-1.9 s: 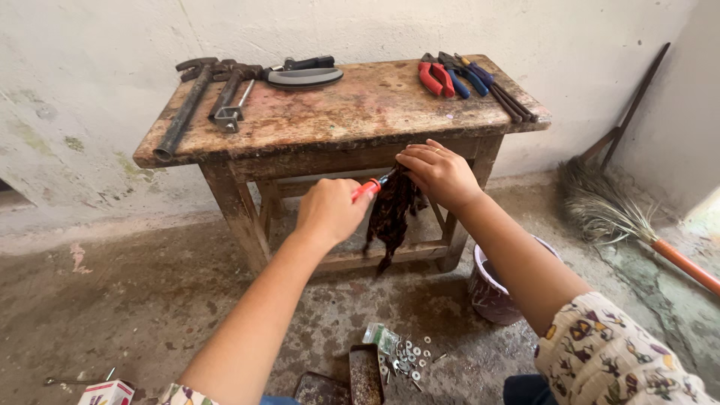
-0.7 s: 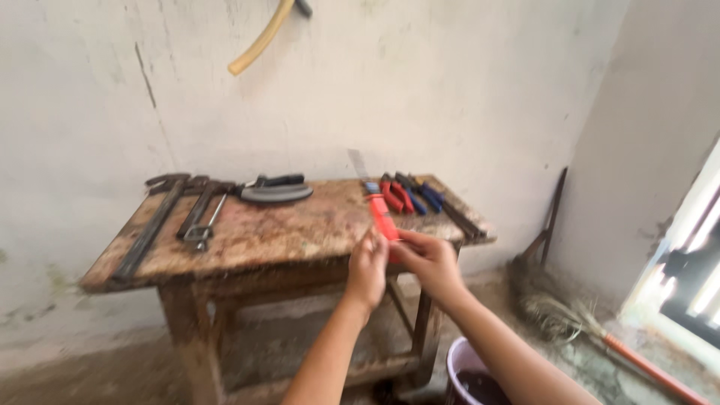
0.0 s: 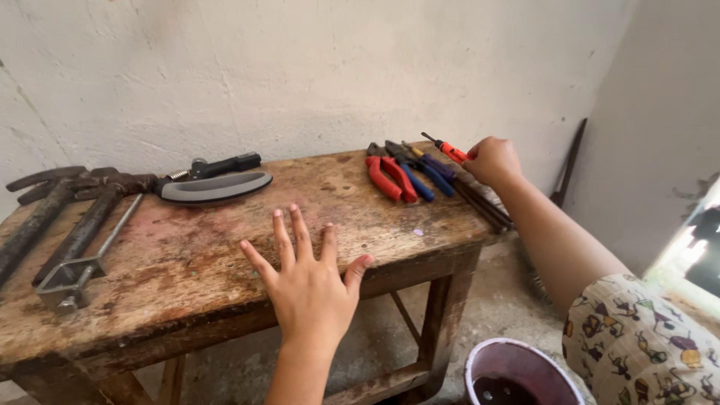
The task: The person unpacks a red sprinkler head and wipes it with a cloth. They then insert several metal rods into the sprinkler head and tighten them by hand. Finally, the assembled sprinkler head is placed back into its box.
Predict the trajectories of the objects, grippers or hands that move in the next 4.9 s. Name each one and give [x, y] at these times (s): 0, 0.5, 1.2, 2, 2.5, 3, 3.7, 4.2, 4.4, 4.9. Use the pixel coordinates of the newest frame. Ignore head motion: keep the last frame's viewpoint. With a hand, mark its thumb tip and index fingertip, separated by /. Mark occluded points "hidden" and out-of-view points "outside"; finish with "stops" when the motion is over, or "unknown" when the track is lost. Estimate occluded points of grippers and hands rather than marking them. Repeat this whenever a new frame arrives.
left hand: [367, 254]/[333, 225] [372, 247]/[338, 220] [377, 255]/[342, 218] outside outside outside outside outside outside outside
right hand: [465, 166]/[470, 159] [460, 164]/[460, 160] [457, 147]/[460, 139] outside outside outside outside outside/[297, 402] outside/[313, 397] outside

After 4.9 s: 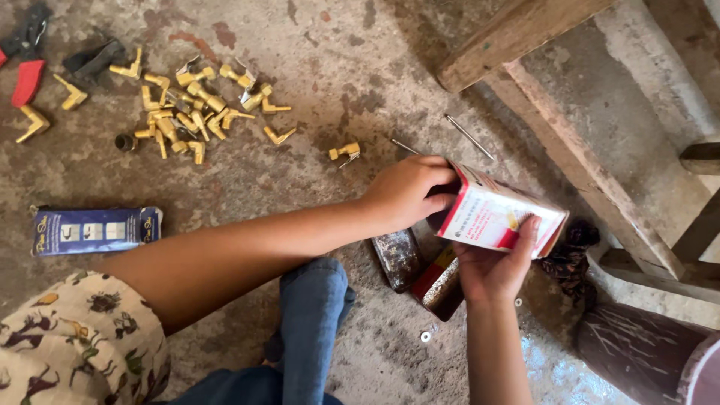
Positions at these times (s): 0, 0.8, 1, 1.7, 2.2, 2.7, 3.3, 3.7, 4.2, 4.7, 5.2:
dark patterned cloth: [571, 259] [571, 259] [571, 259] [571, 259] [571, 259] [571, 259] [568, 261] [585, 268] hidden hidden hidden
red and white cardboard box: [501, 216] [452, 178] [436, 166] [499, 179] [387, 40] [376, 57] stops
red ribbed plastic sprinkler head: hidden hidden hidden [346, 102] [251, 10] [394, 201] [402, 191] [419, 201] outside hidden hidden
left hand: [451, 202]/[457, 183] [400, 175]/[408, 177] [393, 173]/[399, 172] [305, 80]/[318, 84] [235, 24]/[239, 15] [396, 181]/[387, 174] [407, 216]/[414, 166] [418, 239]/[441, 179] unknown
right hand: [540, 223]/[507, 198] [483, 177]/[476, 166] [462, 165]/[466, 155] [495, 187]/[586, 188] [489, 86]/[485, 85] [399, 225]/[406, 200] [538, 258]/[565, 248] [577, 281]/[594, 278] unknown

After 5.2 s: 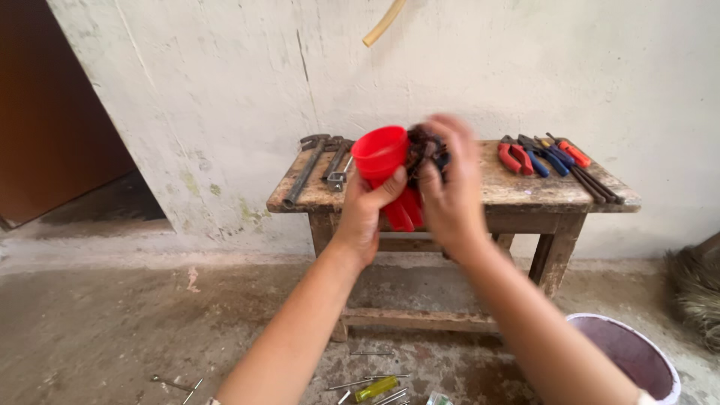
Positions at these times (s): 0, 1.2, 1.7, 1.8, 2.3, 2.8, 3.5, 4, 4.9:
dark patterned cloth: [425, 152] [402, 213] [420, 198] [423, 187] [402, 222] [412, 204] [405, 207] [405, 217] [466, 203]
red ribbed plastic sprinkler head: [388, 174] [360, 173] [362, 197] [379, 198] [355, 189] [382, 205] [380, 179] [398, 183] [411, 199]
left hand: [400, 171]/[396, 151] [321, 160]/[353, 144] [351, 164]/[358, 157] [367, 169]/[377, 169] [340, 170]/[358, 155] [372, 189]/[392, 167] [382, 180]/[362, 137] [388, 185]/[391, 172] [392, 192]/[388, 177]
right hand: [427, 161]/[423, 125] [395, 233]/[396, 178] [427, 202]/[431, 162] [433, 187]/[436, 161] [392, 226]/[401, 213] [413, 201]/[408, 182] [389, 225]/[405, 162] [412, 231]/[407, 190] [421, 212]/[403, 187]

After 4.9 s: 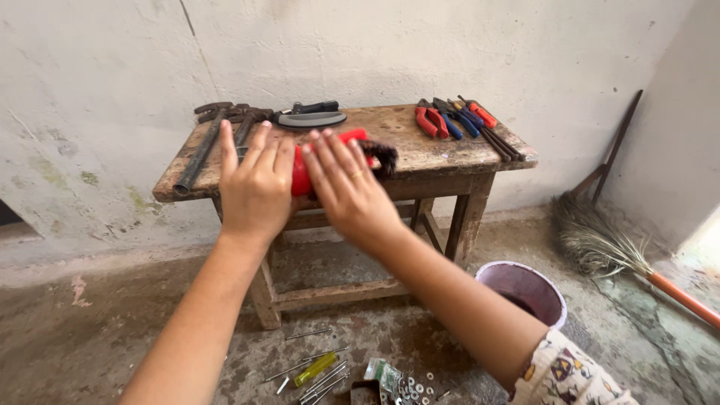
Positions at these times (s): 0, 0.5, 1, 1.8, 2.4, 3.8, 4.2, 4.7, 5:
dark patterned cloth: [380, 160] [349, 161] [362, 174] [379, 205] [391, 179] [362, 165] [374, 164] [354, 211] [370, 191]
red ribbed plastic sprinkler head: [321, 161] [322, 159] [323, 164] [336, 175] [350, 149] [337, 173] [342, 170] [337, 183] [337, 179]
left hand: [299, 155]/[290, 137] [309, 182]/[294, 141] [311, 185]/[311, 138] [325, 158]/[334, 144] [328, 172]/[332, 126] [340, 191]/[336, 153] [346, 194]/[336, 144] [338, 208]/[315, 155] [332, 205]/[315, 162]
right hand: [334, 174]/[309, 147] [361, 165]/[334, 129] [357, 188]/[338, 135] [350, 153]/[341, 128] [380, 134]/[384, 122] [378, 151]/[357, 131] [370, 180]/[365, 137] [343, 181]/[326, 155] [371, 164]/[357, 136]

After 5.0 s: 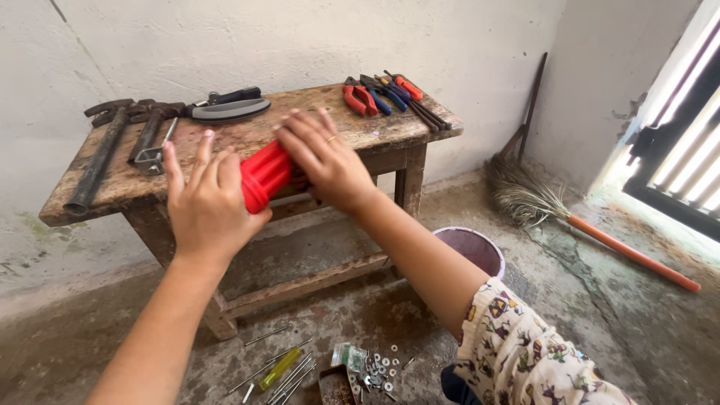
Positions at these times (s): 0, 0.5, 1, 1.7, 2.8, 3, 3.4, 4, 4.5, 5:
dark patterned cloth: [304, 182] [302, 188] [300, 191] [290, 186] [292, 208] [301, 147] [311, 170] [288, 217] [295, 245] [345, 202]
red ribbed plastic sprinkler head: [267, 174] [269, 184] [258, 182] [255, 179] [233, 137] [254, 159] [266, 171] [251, 179] [256, 187] [241, 213]
left hand: [267, 202]/[238, 159] [266, 216]/[240, 163] [263, 212]/[236, 174] [282, 198]/[288, 183] [243, 141]/[163, 138] [292, 197]/[199, 118] [283, 201]/[253, 145] [272, 214]/[246, 151] [237, 176]/[238, 155] [261, 236]/[231, 192]
right hand: [302, 154]/[279, 126] [300, 169]/[277, 143] [298, 188]/[268, 141] [258, 151]/[256, 142] [292, 129]/[279, 137] [287, 134]/[290, 119] [293, 106]/[288, 106] [301, 190]/[269, 169] [273, 207]/[273, 193] [322, 165]/[321, 174]

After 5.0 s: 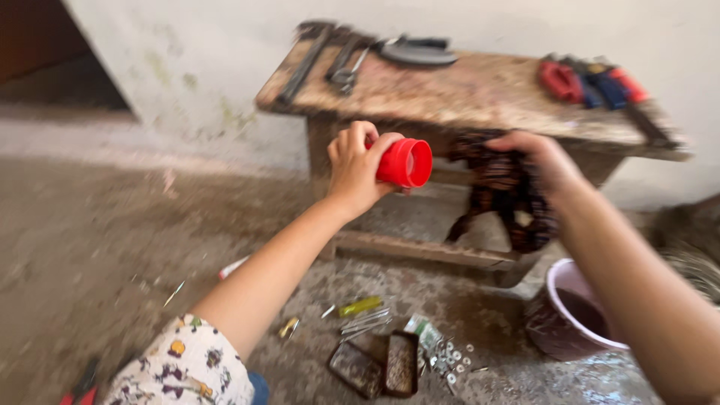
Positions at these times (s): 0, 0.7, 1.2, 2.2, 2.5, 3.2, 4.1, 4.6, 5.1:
dark patterned cloth: [504, 191] [448, 266] [406, 282] [343, 272] [318, 266] [254, 276] [234, 322] stops
red ribbed plastic sprinkler head: [403, 162] [292, 270] [284, 272] [278, 266] stops
yellow translucent screwdriver handle: [360, 306] [360, 306] [360, 306] [339, 284] [331, 276] [280, 282] [266, 316] [278, 248] [278, 253]
left hand: [404, 191]/[400, 140] [297, 290]/[286, 261] [298, 289]/[270, 256] [359, 284]/[354, 284] [321, 271]/[316, 274] [274, 292]/[266, 277] [264, 319]/[256, 305] [275, 321]/[261, 300] [275, 322]/[263, 304]
right hand: [499, 145]/[489, 154] [471, 261]/[464, 243] [428, 281]/[426, 273] [360, 295]/[348, 267] [333, 280]/[330, 256] [285, 278]/[294, 254] [268, 318]/[265, 299] [283, 243]/[277, 233] [279, 251]/[270, 241]

